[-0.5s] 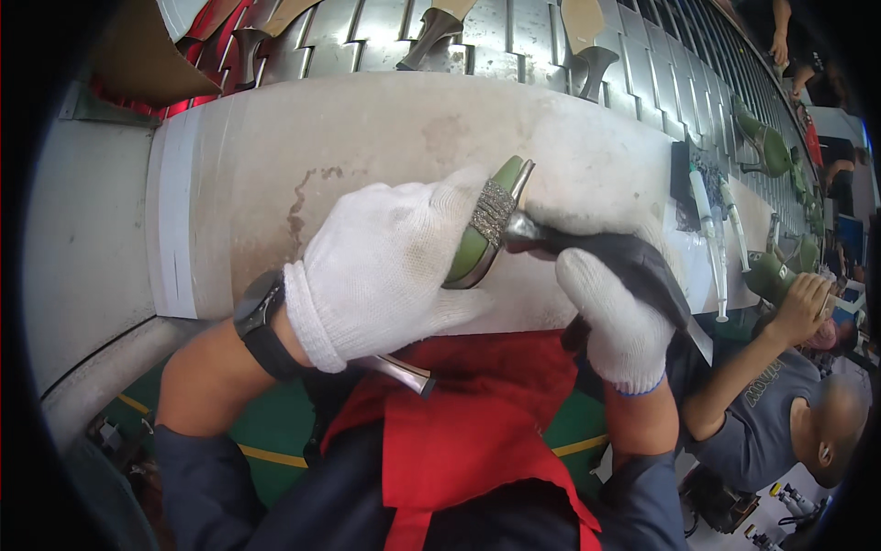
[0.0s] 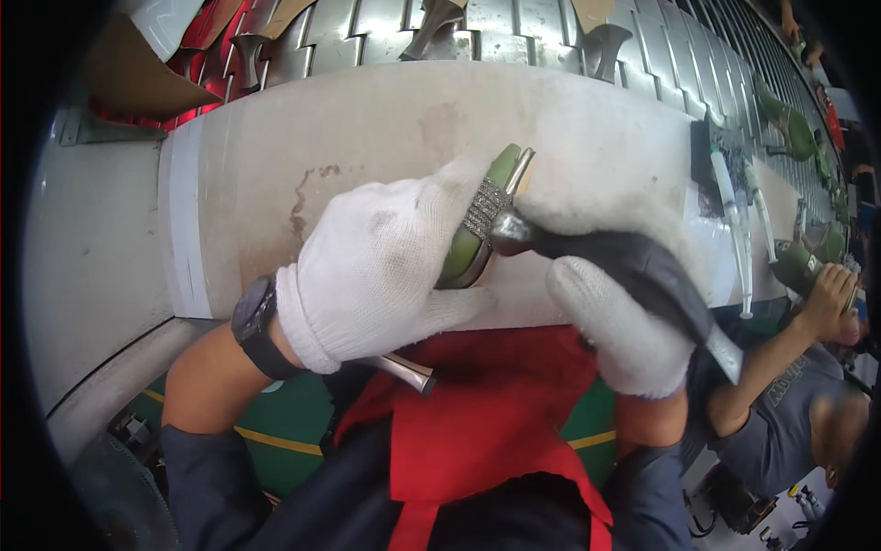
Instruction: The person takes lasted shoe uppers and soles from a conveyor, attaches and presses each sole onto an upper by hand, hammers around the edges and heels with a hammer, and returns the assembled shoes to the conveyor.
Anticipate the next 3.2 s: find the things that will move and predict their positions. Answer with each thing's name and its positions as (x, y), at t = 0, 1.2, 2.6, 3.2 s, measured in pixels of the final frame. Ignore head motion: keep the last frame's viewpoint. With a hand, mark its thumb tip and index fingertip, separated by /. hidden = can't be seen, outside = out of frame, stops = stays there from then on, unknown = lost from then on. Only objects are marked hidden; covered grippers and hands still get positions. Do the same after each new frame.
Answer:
silver high-heeled sandal on green last: (443, 262) (427, 264) (341, 294) (353, 279)
cobbler's hammer: (619, 269) (614, 166) (516, 384) (555, 370)
left hand: (466, 292)/(486, 152) (450, 278)/(466, 141) (416, 341)/(375, 314) (433, 332)/(389, 292)
right hand: (573, 280)/(577, 206) (564, 152)/(541, 126) (481, 374)/(472, 337) (496, 392)/(500, 311)

